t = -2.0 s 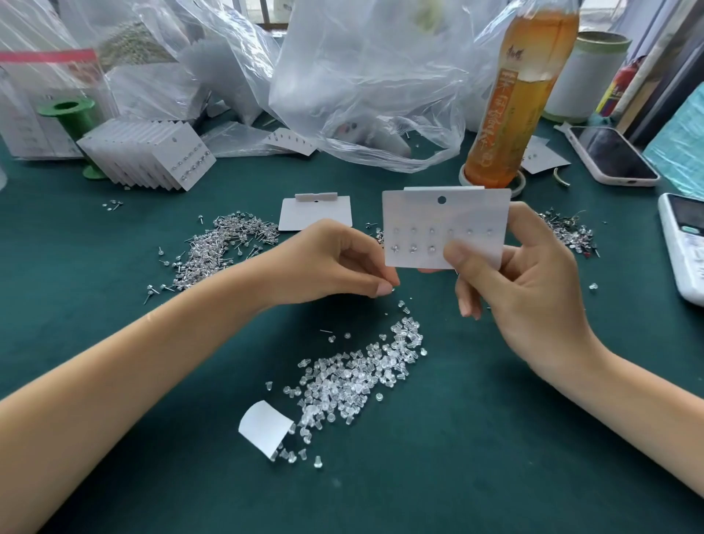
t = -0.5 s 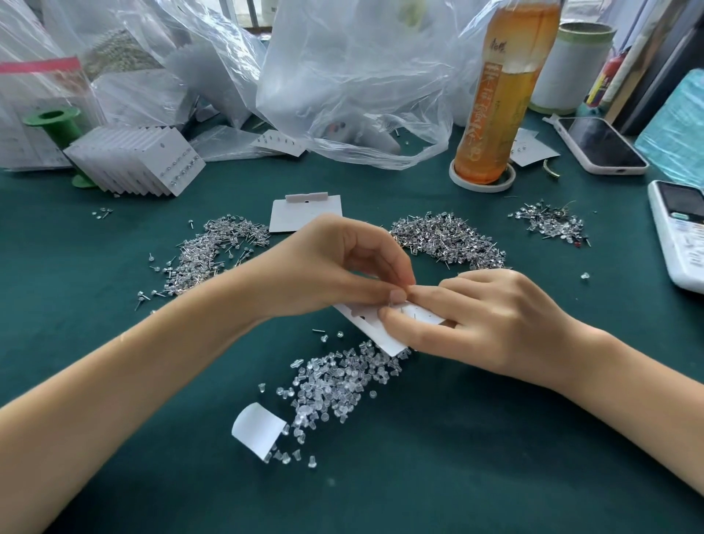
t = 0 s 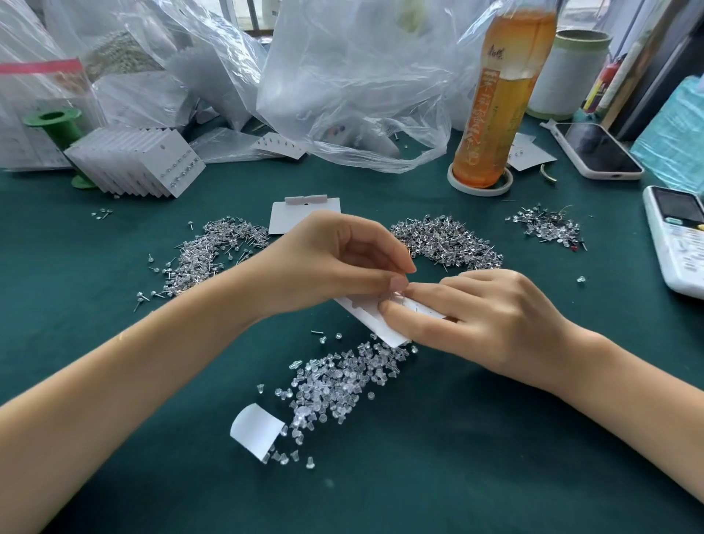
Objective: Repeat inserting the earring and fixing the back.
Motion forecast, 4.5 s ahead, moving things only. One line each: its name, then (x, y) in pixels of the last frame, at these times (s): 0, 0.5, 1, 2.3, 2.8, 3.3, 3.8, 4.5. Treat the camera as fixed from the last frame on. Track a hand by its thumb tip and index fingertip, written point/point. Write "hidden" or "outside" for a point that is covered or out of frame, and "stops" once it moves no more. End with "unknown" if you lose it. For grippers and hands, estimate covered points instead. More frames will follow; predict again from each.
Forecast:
white earring display card: (387, 317) (388, 323) (377, 329) (379, 248) (380, 255) (394, 258) (482, 245) (417, 244)
left hand: (402, 287)/(413, 273) (406, 296)/(415, 285) (398, 312)/(407, 301) (394, 276)/(377, 211) (397, 282)/(383, 218) (410, 288)/(400, 221) (501, 275)/(489, 204) (434, 272)/(420, 210)
right hand: (420, 295)/(383, 294) (423, 294)/(389, 305) (426, 296)/(386, 313) (450, 267)/(456, 268) (452, 279)/(457, 281) (522, 209)/(524, 213) (546, 213)/(554, 217) (483, 296)/(488, 294)

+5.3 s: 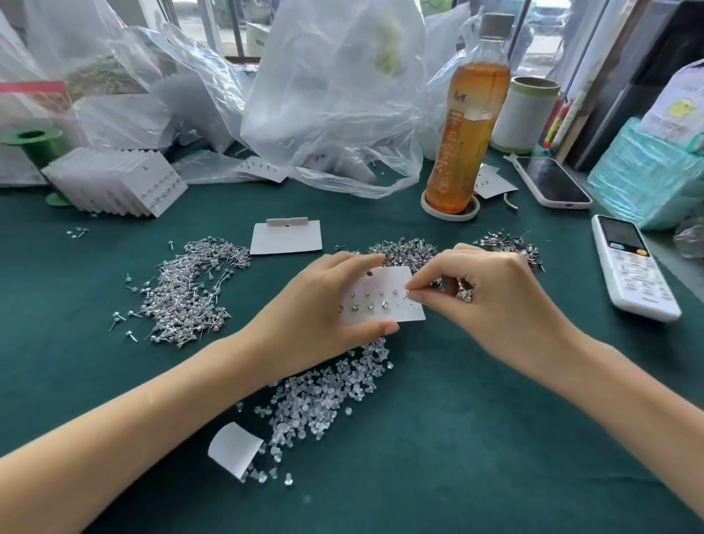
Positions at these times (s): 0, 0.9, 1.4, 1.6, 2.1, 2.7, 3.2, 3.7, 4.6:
small rhinestone stud earring: (406, 293) (399, 300) (394, 297) (394, 300) (399, 307) (403, 305) (404, 301) (405, 303) hidden
left hand: (400, 327)/(389, 252) (396, 322)/(386, 246) (391, 319)/(379, 246) (391, 321)/(381, 251) (395, 329)/(386, 255) (399, 324)/(394, 252) (399, 321)/(390, 249) (400, 324)/(391, 249) (404, 318)/(392, 235)
right hand: (417, 299)/(411, 293) (425, 258)/(422, 253) (444, 309)/(442, 299) (440, 303)/(442, 300) (434, 284)/(436, 282) (418, 308)/(416, 304) (411, 283)/(406, 274) (408, 296)/(400, 280) (402, 301)/(405, 282)

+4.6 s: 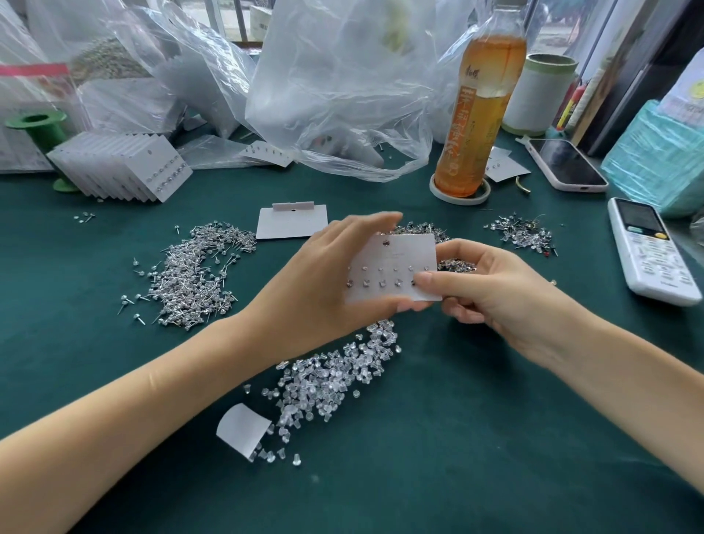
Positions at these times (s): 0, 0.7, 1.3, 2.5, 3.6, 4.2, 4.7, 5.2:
white earring display card: (393, 268) (410, 231) (401, 241) (362, 330) (363, 333) (367, 335) (365, 304) (419, 229)
left hand: (413, 301)/(401, 217) (368, 299)/(377, 297) (362, 274)/(377, 263) (391, 298)/(391, 303) (387, 301)/(385, 308) (391, 306)/(390, 318) (391, 269)/(392, 286) (367, 303)/(377, 295)
right hand: (411, 283)/(414, 265) (435, 250)/(436, 232) (428, 258)/(430, 240) (415, 298)/(398, 312) (411, 300)/(396, 312) (413, 298)/(396, 314) (408, 285)/(399, 288) (435, 246)/(450, 233)

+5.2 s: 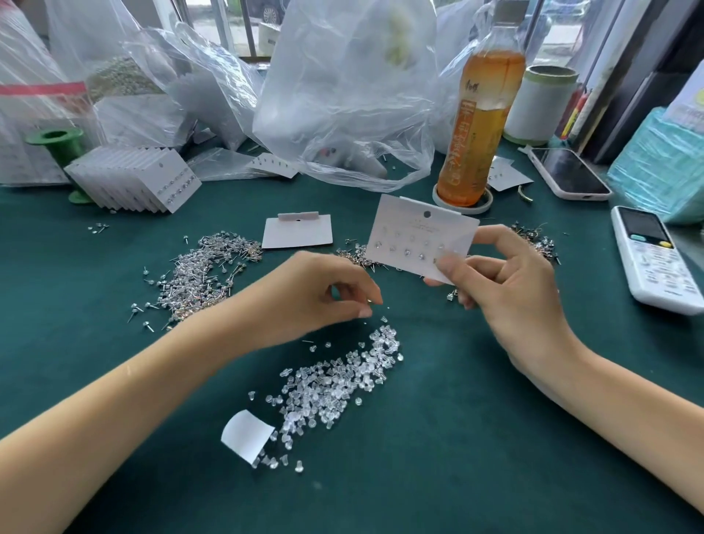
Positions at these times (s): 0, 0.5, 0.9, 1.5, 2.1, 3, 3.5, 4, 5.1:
white earring display card: (420, 239) (423, 235) (362, 324) (361, 346) (352, 350) (353, 349) (346, 339) (346, 344) (345, 349)
left hand: (370, 311)/(380, 304) (374, 305)/(380, 301) (368, 256)/(366, 258) (413, 315)/(407, 319) (407, 321)/(402, 331) (396, 326)/(399, 329) (389, 308)/(390, 313) (391, 314)/(390, 320) (394, 324)/(395, 331)
right hand: (436, 255)/(451, 243) (439, 251)/(459, 236) (424, 299)/(410, 303) (411, 312)/(390, 326) (410, 314)/(390, 332) (402, 316)/(381, 324) (404, 313)/(384, 323) (403, 315)/(384, 325) (408, 313)/(384, 327)

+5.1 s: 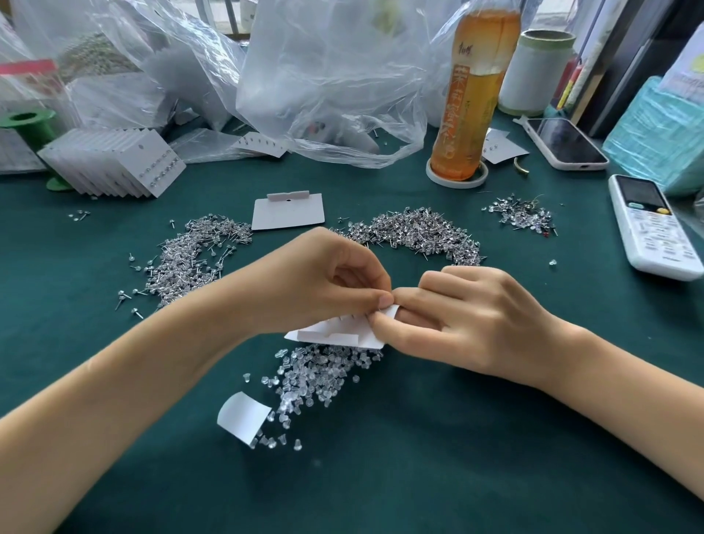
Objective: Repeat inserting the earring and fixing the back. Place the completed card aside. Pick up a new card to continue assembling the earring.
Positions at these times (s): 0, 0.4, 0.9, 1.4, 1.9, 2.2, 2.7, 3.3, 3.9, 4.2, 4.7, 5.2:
white earring display card: (341, 329) (343, 299) (375, 225) (187, 153) (162, 162) stops
white earring display card: (288, 211) (288, 211) (288, 211) (288, 211) (288, 211) (288, 211) (288, 211) (291, 210) (309, 151) (277, 182) (183, 207) (199, 220)
left hand: (390, 301)/(392, 309) (393, 244)/(391, 272) (335, 224)/(336, 228) (156, 161)/(155, 155) (145, 165)/(147, 175) (137, 167)/(135, 178) (200, 162)/(195, 178) (279, 216)/(268, 221) (310, 203)/(267, 108) (268, 213)/(247, 139) (183, 227)/(144, 170) (196, 240)/(163, 176)
right hand: (405, 290)/(380, 305) (405, 272)/(382, 280) (409, 237)/(404, 212) (214, 142)/(211, 134) (177, 165)/(180, 145) (162, 166)/(173, 144) (239, 162)/(241, 153) (294, 202)/(309, 216) (304, 175)/(304, 170) (249, 194)/(249, 192) (167, 289)/(179, 249) (190, 268)/(180, 265)

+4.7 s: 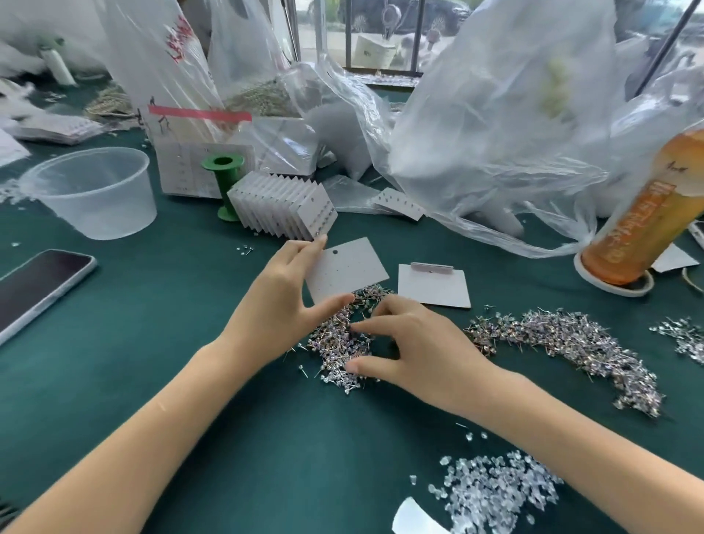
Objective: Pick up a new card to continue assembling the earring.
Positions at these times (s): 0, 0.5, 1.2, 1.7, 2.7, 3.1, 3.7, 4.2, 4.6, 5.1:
white earring display card: (345, 270) (358, 286) (387, 326) (388, 326) (358, 293) (365, 301) (393, 326) (412, 329) (468, 347) (633, 349)
left hand: (355, 298)/(324, 234) (363, 312)/(343, 244) (397, 358)/(379, 248) (395, 356)/(376, 248) (369, 320)/(340, 231) (377, 333)/(354, 239) (395, 360)/(384, 252) (413, 365)/(398, 249) (473, 391)/(477, 257) (541, 338)/(548, 269)
right hand: (339, 359)/(342, 313) (358, 340)/(350, 336) (360, 320)/(356, 316) (358, 323)/(353, 318) (365, 353)/(361, 356) (372, 313)/(378, 316) (366, 316)/(369, 316) (380, 312)/(380, 298) (430, 336)/(444, 337) (613, 336)/(659, 352)

